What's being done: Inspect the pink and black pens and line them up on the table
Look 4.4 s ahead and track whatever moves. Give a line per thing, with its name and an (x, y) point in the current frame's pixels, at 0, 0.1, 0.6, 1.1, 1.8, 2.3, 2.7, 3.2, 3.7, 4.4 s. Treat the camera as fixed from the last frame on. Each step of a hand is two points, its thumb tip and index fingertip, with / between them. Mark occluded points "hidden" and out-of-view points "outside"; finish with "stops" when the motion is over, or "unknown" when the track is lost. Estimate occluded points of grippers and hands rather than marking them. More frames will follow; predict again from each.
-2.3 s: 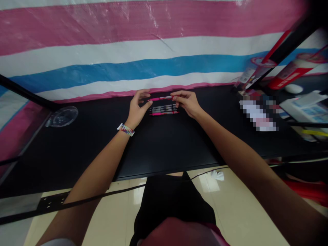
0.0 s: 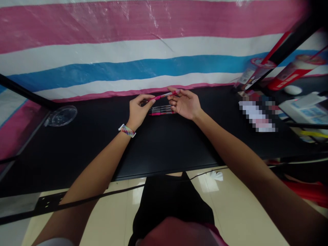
pink pen: (165, 95) (165, 95) (165, 95) (164, 94) (163, 95) (162, 96) (162, 103) stops
pink pen: (163, 113) (163, 113) (163, 113) (163, 113) (163, 113) (163, 113) (163, 113) (163, 113) (162, 117) (162, 100)
left hand: (155, 100)/(155, 98) (155, 100)/(155, 98) (154, 99)/(153, 98) (155, 98)/(153, 96) (153, 98)/(152, 96) (153, 100)/(153, 96) (152, 105)/(154, 103) (150, 106)/(154, 104) (148, 107)/(153, 103) (155, 102)/(157, 101)
right hand: (179, 87)/(167, 90) (181, 85)/(167, 89) (178, 88)/(167, 89) (177, 89)/(167, 88) (177, 90)/(167, 87) (173, 94)/(172, 94) (174, 103)/(170, 102) (175, 102)/(170, 104) (163, 118)/(163, 116) (170, 97)/(169, 99)

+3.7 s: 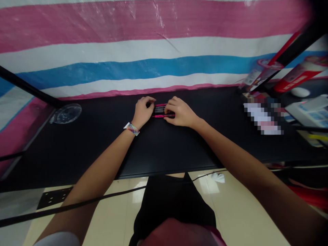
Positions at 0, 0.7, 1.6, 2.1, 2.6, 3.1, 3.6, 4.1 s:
pink pen: (165, 116) (166, 99) (165, 98) (165, 97) (163, 97) (164, 94) (165, 97) (164, 97)
left hand: (151, 106)/(156, 102) (159, 101)/(161, 100) (155, 95)/(155, 104) (153, 94)/(154, 103) (149, 91)/(149, 107) (150, 96)/(151, 95) (151, 94)/(152, 104) (162, 101)/(152, 86)
right hand: (166, 117)/(166, 116) (174, 97)/(173, 99) (175, 97)/(175, 94) (177, 96)/(177, 93) (176, 97)/(177, 94) (184, 94)/(184, 90) (175, 98)/(176, 95) (176, 97)/(176, 95)

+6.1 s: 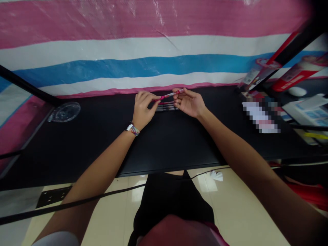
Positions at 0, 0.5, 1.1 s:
right hand: (182, 86)/(175, 90) (183, 82)/(173, 89) (177, 90)/(176, 92)

